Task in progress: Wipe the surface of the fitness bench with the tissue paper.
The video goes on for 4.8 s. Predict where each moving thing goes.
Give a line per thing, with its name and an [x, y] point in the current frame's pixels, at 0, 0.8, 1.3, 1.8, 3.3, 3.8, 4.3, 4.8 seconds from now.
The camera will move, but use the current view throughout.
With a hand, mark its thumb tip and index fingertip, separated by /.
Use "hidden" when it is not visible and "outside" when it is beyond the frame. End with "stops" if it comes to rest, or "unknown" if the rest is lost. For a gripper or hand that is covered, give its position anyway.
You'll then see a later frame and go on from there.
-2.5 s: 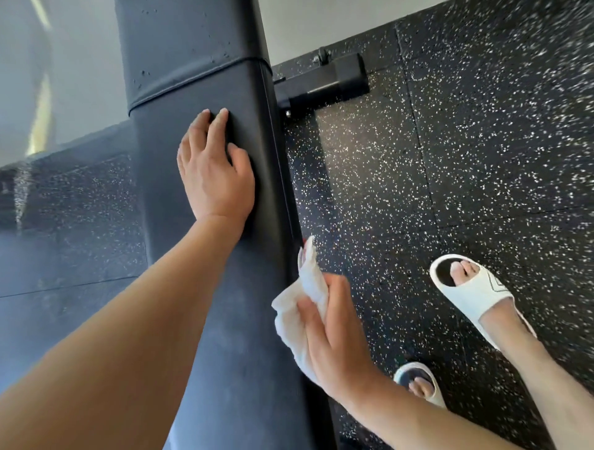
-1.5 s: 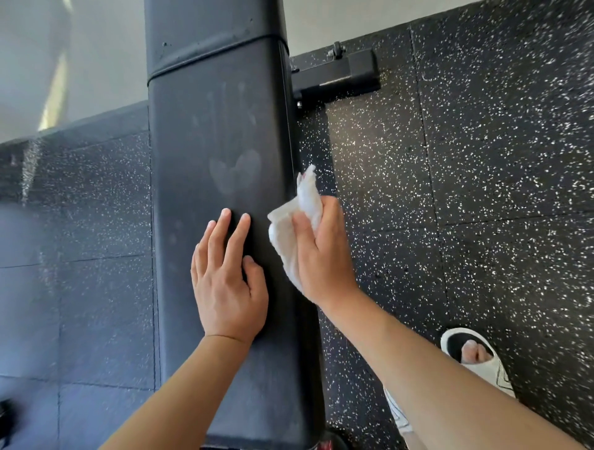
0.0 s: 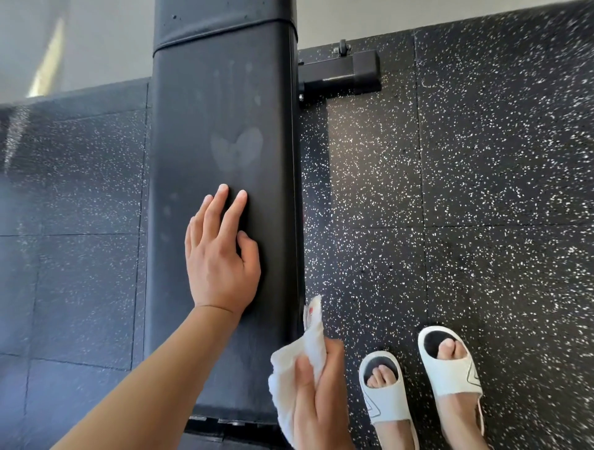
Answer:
white tissue paper: [297, 362] [235, 213] [182, 115] [155, 137] [122, 348] [136, 303] [145, 421] [145, 291]
left hand: [236, 234]/[238, 195] [227, 231]/[205, 206] [230, 237]/[208, 207] [233, 237]/[213, 205] [201, 350]/[180, 351] [188, 396]/[169, 392] [180, 418]/[166, 410] [177, 371]/[160, 372]
right hand: [297, 358]/[303, 336] [244, 221]/[254, 208] [186, 113]/[199, 103] [158, 128]/[160, 120] [136, 331]/[139, 320] [126, 293]/[140, 281] [134, 420]/[142, 402] [131, 293]/[146, 274]

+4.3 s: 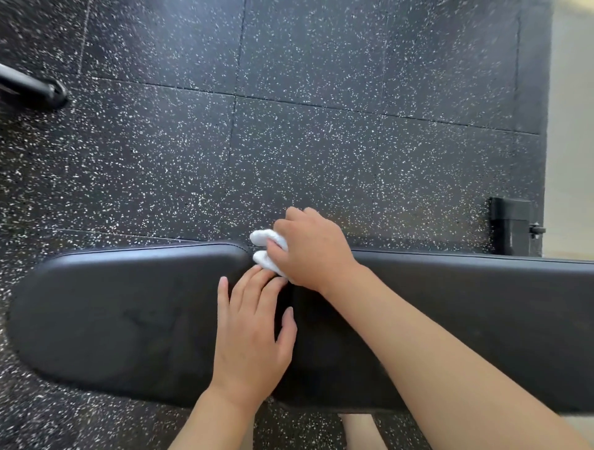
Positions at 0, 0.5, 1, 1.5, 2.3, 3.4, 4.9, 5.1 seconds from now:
white tissue paper: [267, 249] [386, 245] [369, 247] [386, 245] [428, 246] [509, 253] outside [556, 247]
left hand: [284, 310]/[283, 280] [320, 296]/[314, 269] [343, 288]/[337, 260] [359, 262]/[356, 246] [414, 259]/[406, 249] [409, 259]/[407, 250] [508, 259]/[495, 254] [518, 261]/[498, 255]
right hand: [268, 236]/[283, 244] [387, 232]/[403, 249] [375, 231]/[384, 249] [396, 233]/[409, 248] [440, 237]/[447, 252] [528, 238]/[529, 261] outside [565, 258]/[562, 252]

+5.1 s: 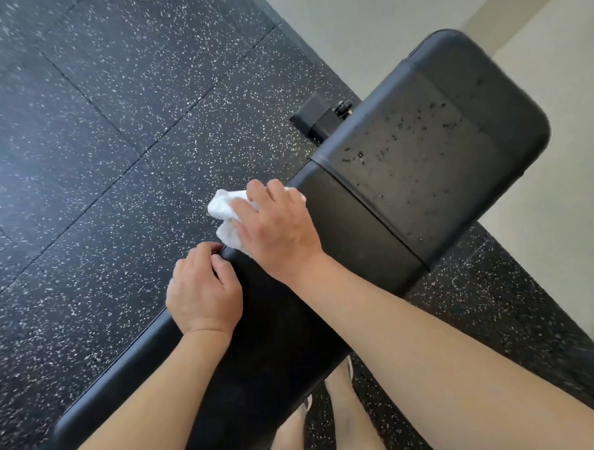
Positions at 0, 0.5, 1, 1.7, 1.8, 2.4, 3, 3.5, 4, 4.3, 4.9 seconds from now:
white tissue paper: [231, 213] [340, 255] [279, 222] [251, 259] [264, 318] [251, 242] [398, 221] [309, 133] [322, 130] [386, 131] [422, 174]
left hand: [213, 259]/[220, 250] [213, 259]/[220, 253] [211, 260]/[217, 250] [207, 259]/[220, 250] [206, 258]/[218, 248] [211, 258]/[220, 250] [311, 189]/[295, 167] [313, 191]/[293, 172] [313, 193]/[291, 176] [314, 191]/[292, 169] [313, 191]/[291, 170]
right hand: [246, 215]/[247, 206] [349, 266]/[356, 254] [292, 231]/[297, 219] [263, 269]/[273, 259] [286, 325]/[281, 318] [260, 250]/[271, 239] [417, 225]/[412, 208] [322, 125]/[326, 124] [334, 131]/[339, 128] [400, 132]/[395, 121] [438, 180]/[429, 165]

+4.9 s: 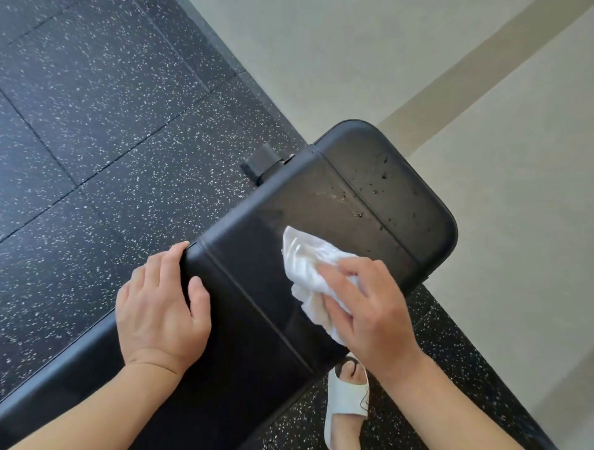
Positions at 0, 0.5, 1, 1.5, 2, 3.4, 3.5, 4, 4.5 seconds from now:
white tissue paper: [313, 272] [271, 179] [292, 191] [340, 284] [227, 236] [195, 227] [246, 191] [174, 237] [284, 245]
right hand: [328, 281]/[321, 262] [291, 185]/[289, 177] [309, 193]/[309, 187] [351, 293]/[347, 272] [253, 238]/[249, 231] [190, 203]/[213, 213] [239, 170]/[246, 174] [165, 206]/[188, 214] [289, 253]/[301, 244]

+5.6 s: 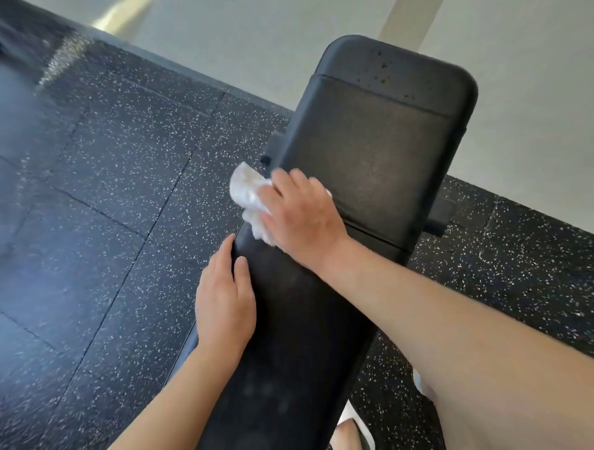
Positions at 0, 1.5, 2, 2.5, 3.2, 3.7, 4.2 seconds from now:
white tissue paper: [252, 199] [448, 158] [421, 216] [444, 163] [447, 145] [457, 131] [434, 186]
left hand: [239, 260]/[230, 235] [389, 164]/[396, 131] stops
right hand: [264, 206]/[277, 199] [455, 161]/[456, 159] [419, 225]/[429, 213] [448, 171]/[455, 165] [440, 146]/[460, 147] [464, 126]/[467, 136] [435, 185]/[441, 184]

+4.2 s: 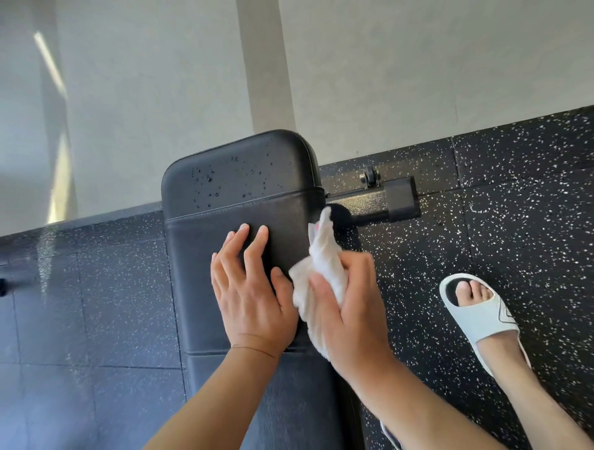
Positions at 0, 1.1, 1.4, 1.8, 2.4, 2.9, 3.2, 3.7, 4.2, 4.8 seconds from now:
white tissue paper: [318, 274] [277, 239] [277, 241] [241, 247] [240, 274] [144, 265] [197, 322] [168, 280] [263, 211] [162, 206]
left hand: [272, 269]/[259, 232] [270, 265]/[261, 239] [271, 266]/[260, 240] [244, 281]/[231, 252] [209, 321]/[174, 306] [211, 320]/[176, 306] [184, 341]/[174, 310] [168, 332]/[170, 305] [174, 246]/[167, 243] [180, 241]/[175, 244]
right hand: [318, 274]/[326, 264] [291, 246]/[295, 240] [288, 247]/[296, 238] [256, 257]/[260, 245] [252, 270]/[257, 261] [149, 261]/[153, 244] [203, 326]/[217, 310] [181, 269]/[186, 258] [276, 197]/[274, 192] [174, 197]/[177, 190]

